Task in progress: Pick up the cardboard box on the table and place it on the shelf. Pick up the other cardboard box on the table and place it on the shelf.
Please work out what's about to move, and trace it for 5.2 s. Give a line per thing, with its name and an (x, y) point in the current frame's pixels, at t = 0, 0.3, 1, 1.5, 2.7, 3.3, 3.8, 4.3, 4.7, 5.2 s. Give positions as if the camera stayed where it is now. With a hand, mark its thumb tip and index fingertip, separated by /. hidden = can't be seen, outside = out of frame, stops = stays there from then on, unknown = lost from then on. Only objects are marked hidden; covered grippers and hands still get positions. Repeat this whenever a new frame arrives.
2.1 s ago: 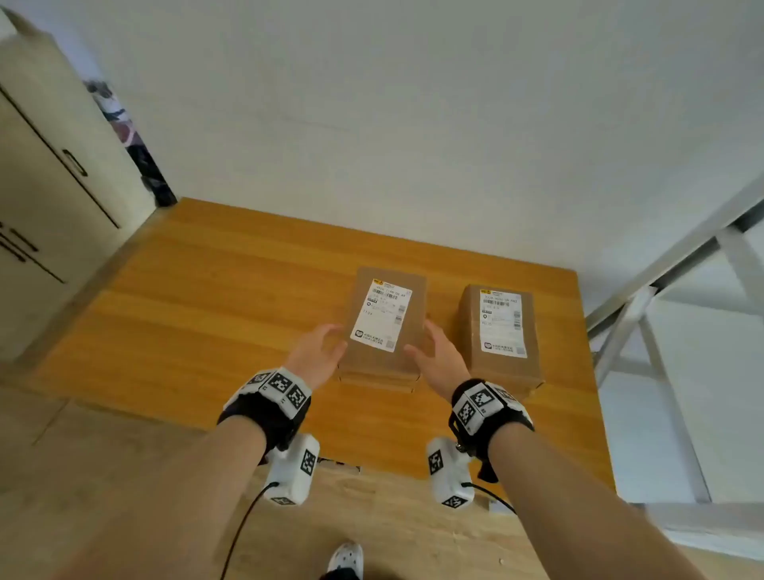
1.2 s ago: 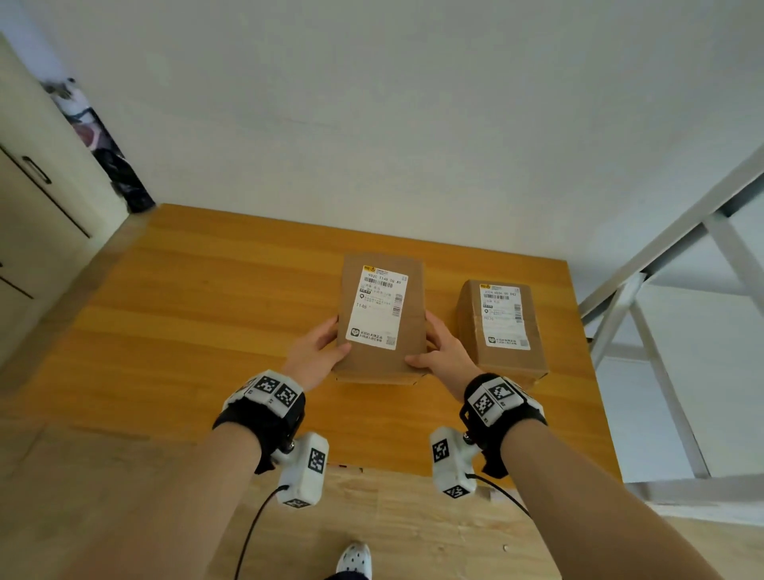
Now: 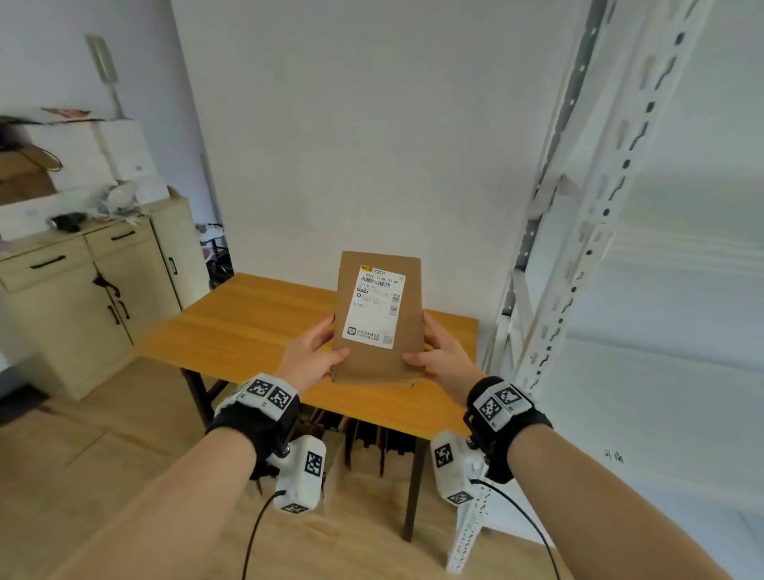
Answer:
larger cardboard box with white label: (378, 317) (427, 370) (729, 430) outside outside (704, 178) (716, 175) stops
left hand: (349, 353)/(334, 310) (392, 423)/(375, 362) (731, 550)/(672, 418) outside outside (714, 143)/(707, 149) (742, 138)/(711, 135) outside/(742, 247) outside/(724, 368) (644, 513)/(609, 501)
right hand: (399, 361)/(414, 311) (457, 437)/(472, 366) outside outside outside outside outside outside outside outside/(739, 484)

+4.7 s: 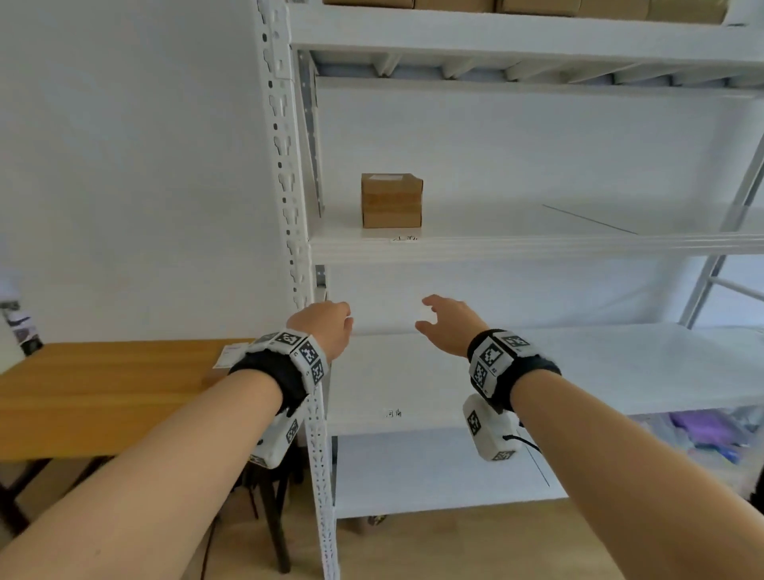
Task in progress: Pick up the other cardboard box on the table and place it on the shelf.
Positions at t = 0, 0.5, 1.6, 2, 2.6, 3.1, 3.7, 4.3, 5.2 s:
smaller cardboard box with white label: (226, 362) (226, 362) (226, 362) (226, 362) (230, 360) (215, 352) (175, 353) (231, 361) (417, 387)
left hand: (349, 312)/(346, 316) (292, 417)/(287, 421) (160, 391)/(169, 384) (183, 362)/(189, 356) (215, 366)/(212, 363) (194, 364)/(194, 355) (148, 375)/(149, 351) (199, 394)/(203, 359) (396, 416)/(386, 384)
right hand: (418, 320)/(424, 300) (367, 409)/(371, 386) (219, 384)/(231, 374) (222, 359)/(231, 350) (233, 370)/(252, 355) (220, 371)/(239, 350) (180, 381)/(207, 344) (241, 401)/(272, 356) (445, 421)/(442, 378)

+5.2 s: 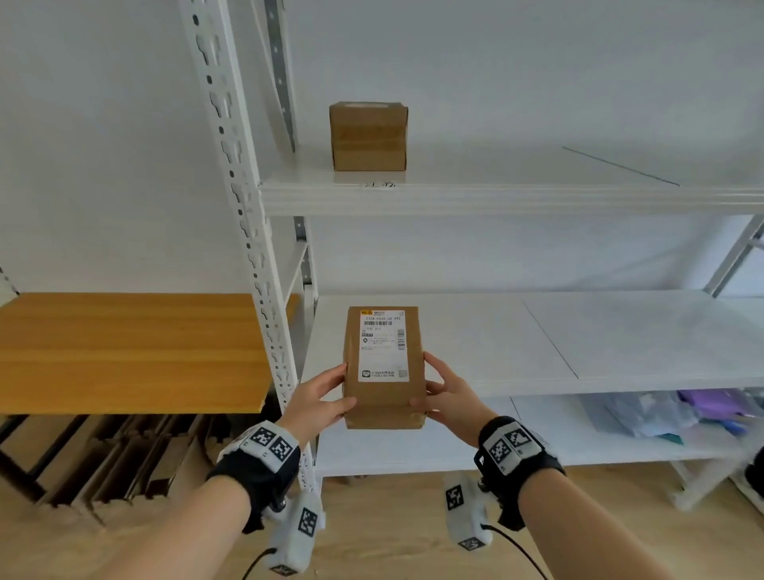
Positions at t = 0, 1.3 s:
smaller cardboard box with white label: (384, 366) (371, 320)
left hand: (356, 400)/(349, 361) (352, 333)/(350, 318)
right hand: (414, 408)/(416, 355) (388, 332)/(390, 313)

